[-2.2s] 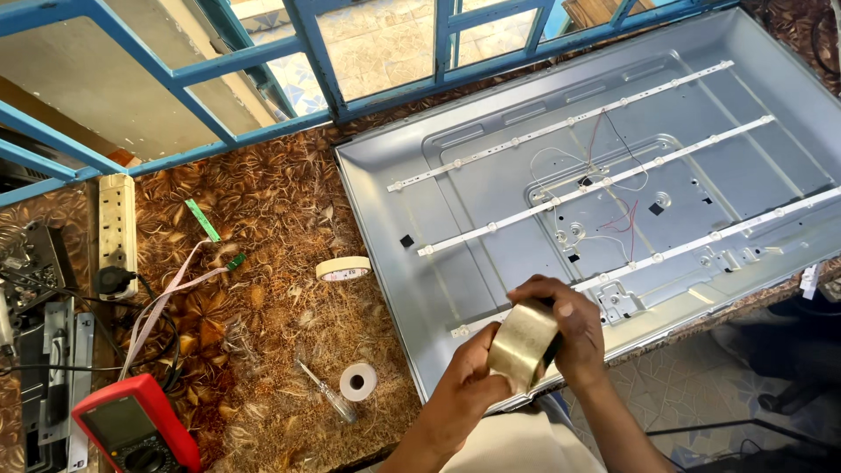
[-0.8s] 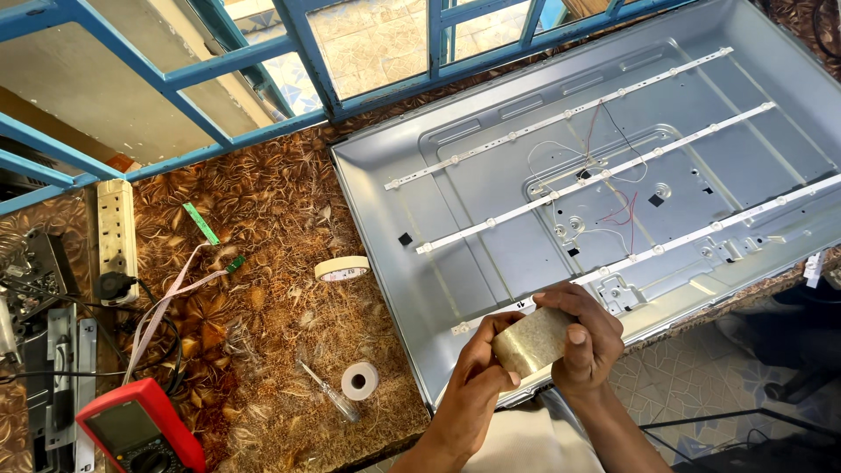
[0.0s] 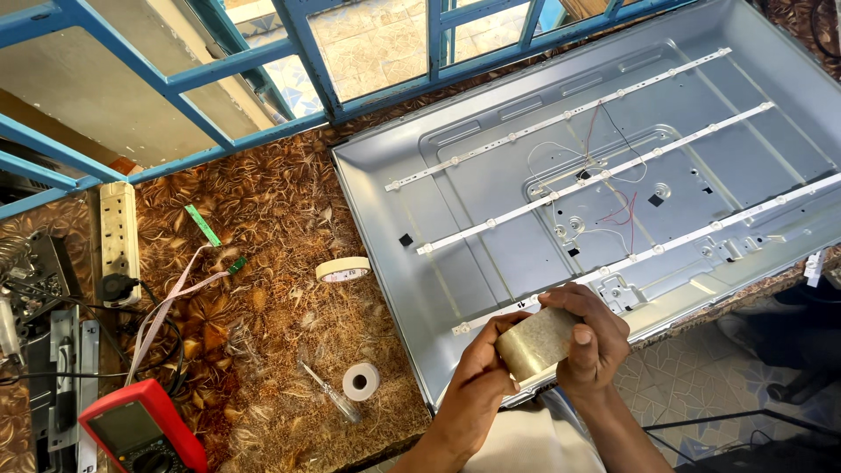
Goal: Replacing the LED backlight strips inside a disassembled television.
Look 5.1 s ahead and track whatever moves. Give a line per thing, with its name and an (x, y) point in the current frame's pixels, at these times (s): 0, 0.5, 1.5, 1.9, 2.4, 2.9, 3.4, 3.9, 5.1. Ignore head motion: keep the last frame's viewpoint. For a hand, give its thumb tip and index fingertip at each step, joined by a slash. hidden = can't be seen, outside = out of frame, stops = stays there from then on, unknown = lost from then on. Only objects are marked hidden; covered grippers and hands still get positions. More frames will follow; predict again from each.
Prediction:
roll of clear packing tape: (535, 343) (558, 320) (567, 318) (562, 324) (547, 339) (586, 288) (581, 317) (571, 323) (537, 356)
left hand: (517, 385)/(531, 322) (524, 352)/(517, 348) (502, 339)/(509, 349) (532, 344)/(545, 323) (506, 331)/(517, 323) (405, 306)/(405, 305) (320, 279)/(320, 284) (288, 324)/(279, 333) (521, 374)/(547, 339)
right hand: (584, 328)/(547, 303) (610, 312)/(581, 285) (617, 289)/(582, 282) (594, 280)/(562, 287) (576, 301)/(559, 264) (589, 305)/(584, 302) (597, 339)/(592, 341) (591, 354)/(588, 348) (574, 341)/(517, 309)

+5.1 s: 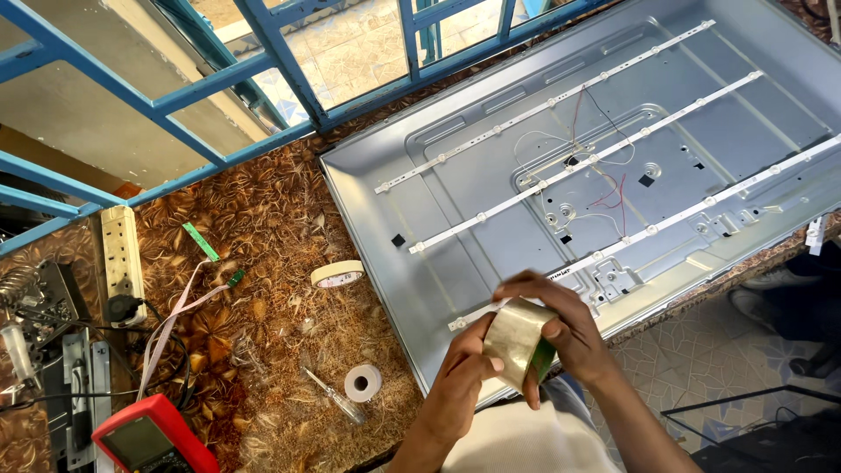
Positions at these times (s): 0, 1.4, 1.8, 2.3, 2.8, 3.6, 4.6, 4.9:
roll of clear packing tape: (519, 343) (516, 330) (524, 346) (526, 346) (513, 352) (529, 358) (525, 364) (520, 367)
left hand: (504, 362)/(530, 326) (497, 354)/(503, 338) (502, 364)/(518, 347) (496, 366)/(521, 336) (517, 352)/(516, 351) (512, 354)/(514, 352) (503, 362)/(518, 353) (510, 359)/(520, 349)
right hand: (550, 325)/(498, 298) (570, 311)/(515, 283) (550, 295)/(524, 319) (555, 288)/(531, 315) (529, 316)/(504, 293) (552, 311)/(521, 302) (542, 322)/(513, 308) (530, 334)/(501, 297)

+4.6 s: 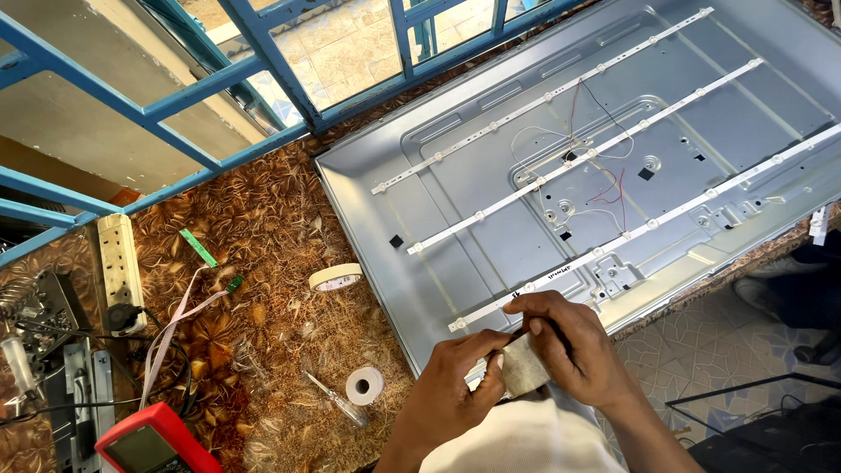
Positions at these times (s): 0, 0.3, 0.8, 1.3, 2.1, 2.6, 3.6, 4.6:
roll of clear packing tape: (523, 364) (518, 367) (517, 371) (511, 370) (518, 374) (513, 371) stops
left hand: (501, 363)/(516, 352) (507, 360)/(518, 348) (508, 359)/(511, 360) (493, 357)/(505, 365) (496, 372)/(524, 363) (501, 364)/(516, 360) (496, 361)/(516, 352) (484, 375)/(509, 348)
right hand: (540, 321)/(510, 307) (528, 333)/(498, 297) (522, 337)/(493, 299) (521, 340)/(490, 303) (529, 340)/(501, 306) (526, 337)/(496, 305) stops

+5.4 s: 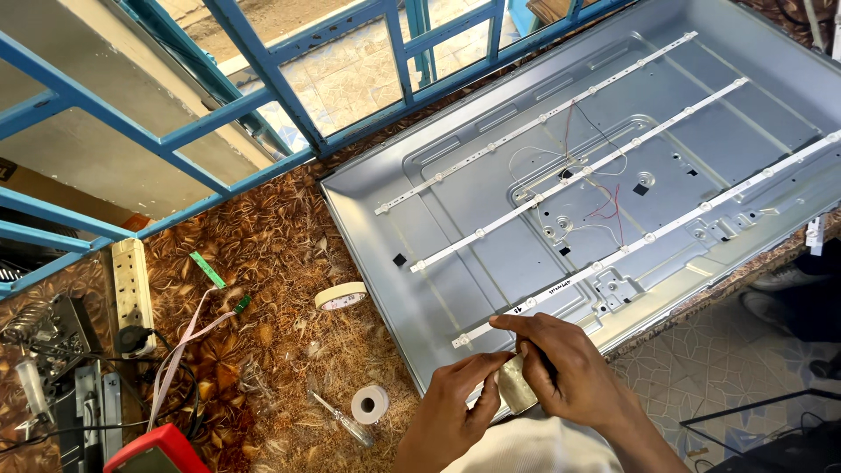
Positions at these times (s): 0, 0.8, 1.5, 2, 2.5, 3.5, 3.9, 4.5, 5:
roll of clear packing tape: (515, 384) (517, 375) (514, 367) (518, 368) (512, 362) (506, 364) (511, 353) (529, 355) (536, 371)
left hand: (496, 378)/(514, 357) (489, 373)/(511, 350) (496, 356)/(495, 357) (494, 360)/(501, 357) (489, 361)/(495, 354) (482, 365)/(489, 357) (479, 349)/(484, 348) (476, 356)/(489, 352) (499, 366)/(512, 363)
right hand: (529, 346)/(495, 322) (530, 345)/(498, 318) (524, 342)/(496, 316) (527, 344)/(497, 316) (520, 336)/(493, 313) (513, 343)/(489, 316) (529, 322)/(502, 300) (547, 306)/(515, 299) (542, 309)/(514, 310)

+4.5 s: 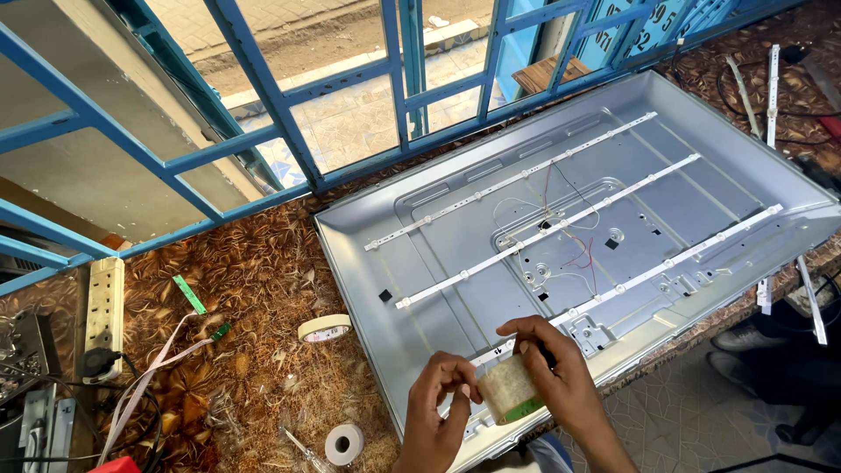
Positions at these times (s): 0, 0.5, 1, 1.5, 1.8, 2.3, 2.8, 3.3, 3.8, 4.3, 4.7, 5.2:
roll of clear packing tape: (511, 389) (518, 405) (508, 411) (457, 389) (457, 384) (486, 370) (492, 365) (492, 374) (475, 365) (466, 358) (440, 350) (413, 355)
left hand: (460, 388)/(474, 384) (484, 397)/(496, 394) (475, 418)/(485, 413) (413, 380)/(418, 375) (425, 363)/(432, 357) (403, 346)/(412, 343) (416, 352)/(423, 346) (464, 363)/(472, 357) (470, 371)/(483, 356) (459, 350)/(461, 323) (450, 351)/(456, 344) (456, 357)/(454, 353)
right hand: (529, 343)/(500, 335) (525, 346)/(498, 346) (494, 355)/(477, 356) (491, 381)/(484, 367) (455, 431)/(461, 407) (481, 375)/(506, 397) (493, 365)/(487, 348) (475, 369)/(473, 335) (470, 365)/(469, 361) (477, 349)/(478, 344) (499, 330)/(500, 323) (538, 323)/(542, 303)

